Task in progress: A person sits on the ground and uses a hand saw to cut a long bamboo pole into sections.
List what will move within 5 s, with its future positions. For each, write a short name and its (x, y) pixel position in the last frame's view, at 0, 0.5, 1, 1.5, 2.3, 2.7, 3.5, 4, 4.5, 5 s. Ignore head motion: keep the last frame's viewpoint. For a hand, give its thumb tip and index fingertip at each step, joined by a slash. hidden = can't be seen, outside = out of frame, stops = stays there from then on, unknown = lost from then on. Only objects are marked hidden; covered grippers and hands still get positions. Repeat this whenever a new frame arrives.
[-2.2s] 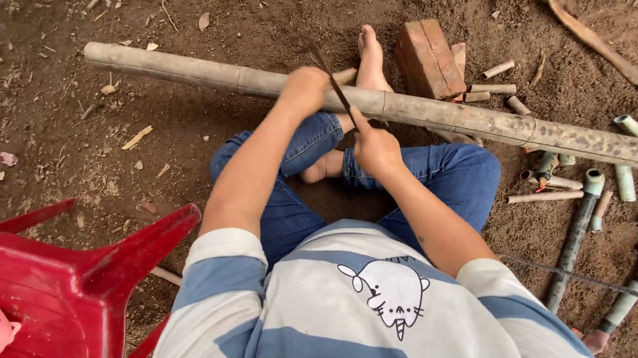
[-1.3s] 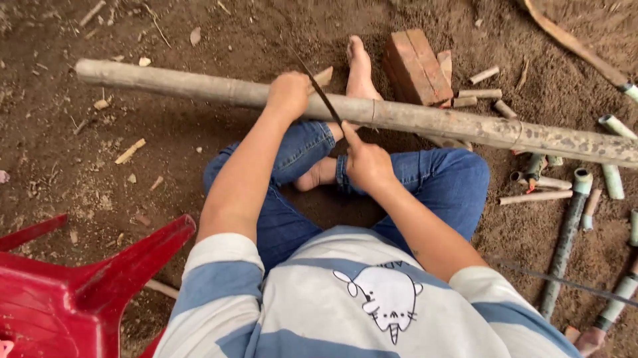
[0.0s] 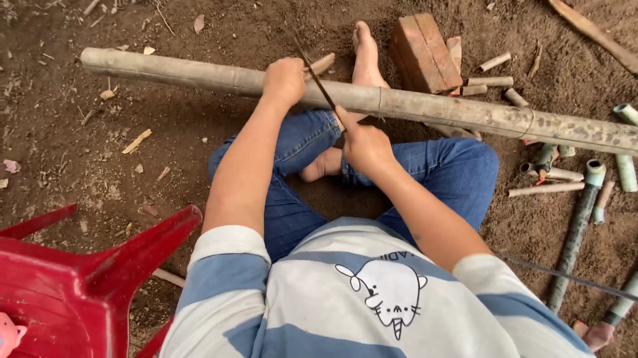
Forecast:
hand saw blade with black handle: (320, 86) (312, 90) (323, 79) (329, 79) (342, 105) (341, 97) (352, 107) (355, 92) (347, 93) (357, 99)
short flattened brown hose piece: (318, 67) (305, 60) (332, 73) (334, 70) (343, 85) (344, 81) (355, 88) (358, 74) (354, 63) (360, 82)
left hand: (302, 73)/(298, 78) (291, 72)/(280, 70) (306, 82)/(306, 81) (317, 73)/(315, 75) (332, 64)/(321, 83) (331, 65)/(323, 81) (336, 65)/(329, 81) (345, 64)/(340, 74) (343, 74)/(339, 68) (345, 67)/(336, 83)
right hand: (351, 134)/(340, 105) (346, 146)/(338, 122) (351, 137)/(344, 104) (352, 131)/(348, 100) (352, 138)/(352, 113) (354, 128)/(352, 107) (364, 147)/(362, 115) (373, 134)/(372, 105) (361, 129)/(358, 99) (379, 144)/(376, 120)

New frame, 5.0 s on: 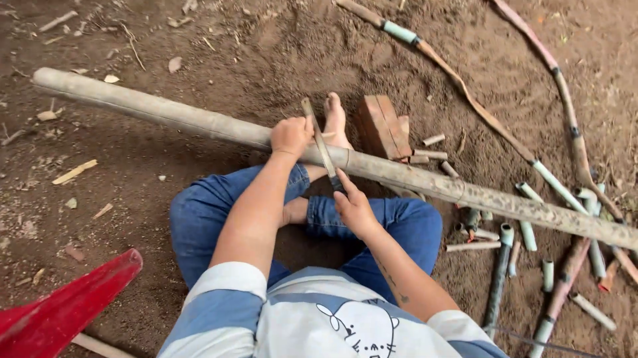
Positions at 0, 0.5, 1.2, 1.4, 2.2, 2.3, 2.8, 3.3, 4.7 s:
hand saw blade with black handle: (323, 149) (323, 148) (319, 137) (317, 140) (320, 155) (317, 153) (318, 155) (310, 148) (312, 159)
short flattened brown hose piece: (324, 135) (318, 137) (318, 132) (317, 132) (314, 135) (315, 136) (312, 140) (308, 137) (312, 146)
left hand: (313, 120)/(301, 132) (310, 114)/(300, 129) (305, 111)/(298, 124) (306, 112)/(297, 125) (301, 121)/(294, 135) (303, 123)/(294, 136) (299, 123)/(291, 135) (296, 120)/(288, 132) (300, 127)/(290, 141)
right hand: (338, 192)/(337, 171) (343, 189)/(341, 168) (340, 191)/(341, 166) (336, 191)/(336, 166) (332, 202)/(330, 173) (327, 185)/(325, 162) (329, 200)/(329, 173) (316, 203)/(322, 174) (325, 195)/(323, 172)

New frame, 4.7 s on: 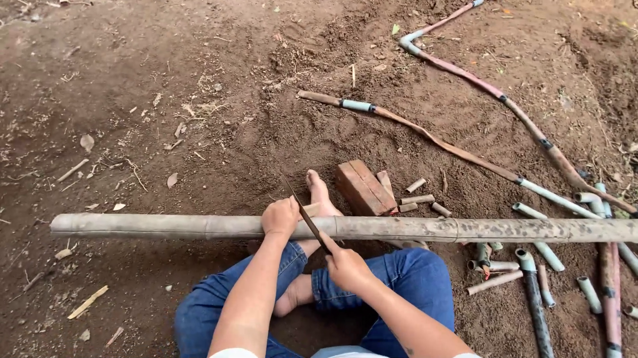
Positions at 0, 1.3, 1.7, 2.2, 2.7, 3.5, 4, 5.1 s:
hand saw blade with black handle: (311, 224) (305, 224) (300, 221) (297, 214) (305, 227) (297, 217) (298, 218) (313, 188)
short flattened brown hose piece: (309, 211) (304, 207) (300, 209) (300, 207) (299, 207) (299, 209) (298, 209) (338, 242)
left hand: (294, 198)/(288, 212) (286, 197)/(283, 210) (284, 199)/(280, 210) (289, 200)/(281, 212) (285, 198)/(281, 212) (280, 196)/(278, 211) (276, 194)/(275, 208) (323, 226)/(323, 220)
right hand: (331, 255)/(324, 233) (326, 270)/(319, 239) (315, 251)/(309, 227) (314, 239)/(307, 221) (323, 260)/(317, 234) (316, 266)/(311, 238) (319, 264)/(315, 240) (320, 259)/(326, 258)

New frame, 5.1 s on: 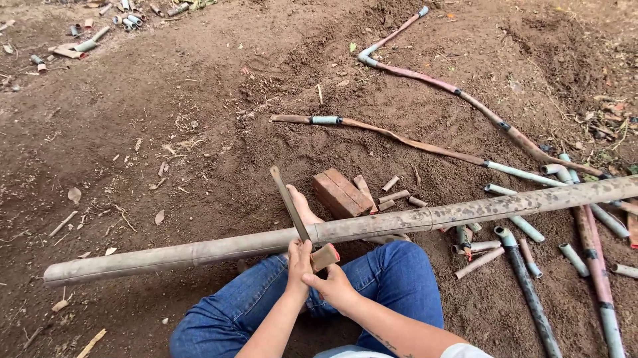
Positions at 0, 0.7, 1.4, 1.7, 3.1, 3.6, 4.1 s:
hand saw blade with black handle: (292, 209) (304, 217) (308, 235) (298, 219) (295, 229) stops
short flattened brown hose piece: (324, 258) (324, 246) (318, 241) (318, 240) (300, 221) stops
left hand: (307, 243)/(308, 238) (328, 258)/(322, 255) (314, 257)/(317, 251) (306, 252)/(307, 248) (283, 214)/(279, 224) (281, 214)/(278, 225) (278, 212)/(277, 225)
right hand: (307, 276)/(315, 275) (325, 262)/(322, 239) (323, 262)/(316, 242) (322, 258)/(319, 240) (328, 270)/(319, 247) (331, 271)/(321, 248) (333, 275)/(323, 252)

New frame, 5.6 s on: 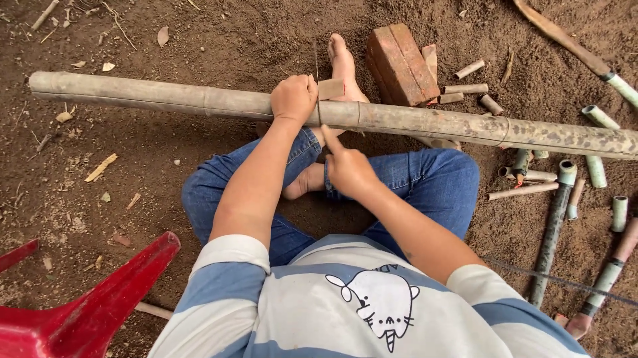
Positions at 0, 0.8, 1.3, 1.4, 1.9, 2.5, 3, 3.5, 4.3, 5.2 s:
hand saw blade with black handle: (319, 97) (330, 121) (326, 119) (325, 118) (326, 121) (326, 121) (329, 127) (329, 128) (321, 113) (318, 123)
short flattened brown hose piece: (330, 88) (331, 106) (329, 105) (328, 106) (327, 106) (329, 106) (330, 105) (330, 107) (328, 107) (324, 106)
left hand: (312, 78)/(303, 90) (311, 92)/(307, 106) (308, 93)/(306, 111) (309, 96)/(305, 111) (307, 95)/(304, 109) (309, 95)/(304, 108) (307, 93)/(303, 109) (307, 96)/(305, 111) (309, 96)/(303, 109) (304, 97)/(303, 115)
right hand: (332, 158)/(326, 125) (348, 178)/(346, 145) (343, 174)/(342, 143) (344, 167)/(342, 138) (345, 173)/(343, 143) (343, 168)/(343, 137) (347, 173)/(347, 142) (351, 184)/(351, 152) (332, 142)/(328, 117) (339, 176)/(335, 143)

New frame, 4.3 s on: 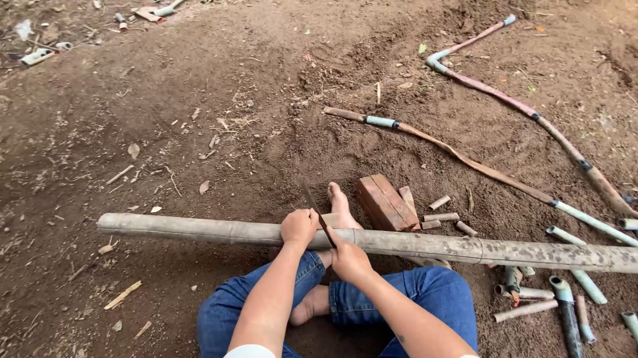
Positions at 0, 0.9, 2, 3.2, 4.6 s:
short flattened brown hose piece: (329, 220) (325, 220) (324, 219) (320, 221) (315, 208)
right hand: (334, 248)/(330, 227) (343, 278)/(337, 249) (339, 282)/(341, 248) (347, 267)/(346, 254) (351, 267)/(348, 256)

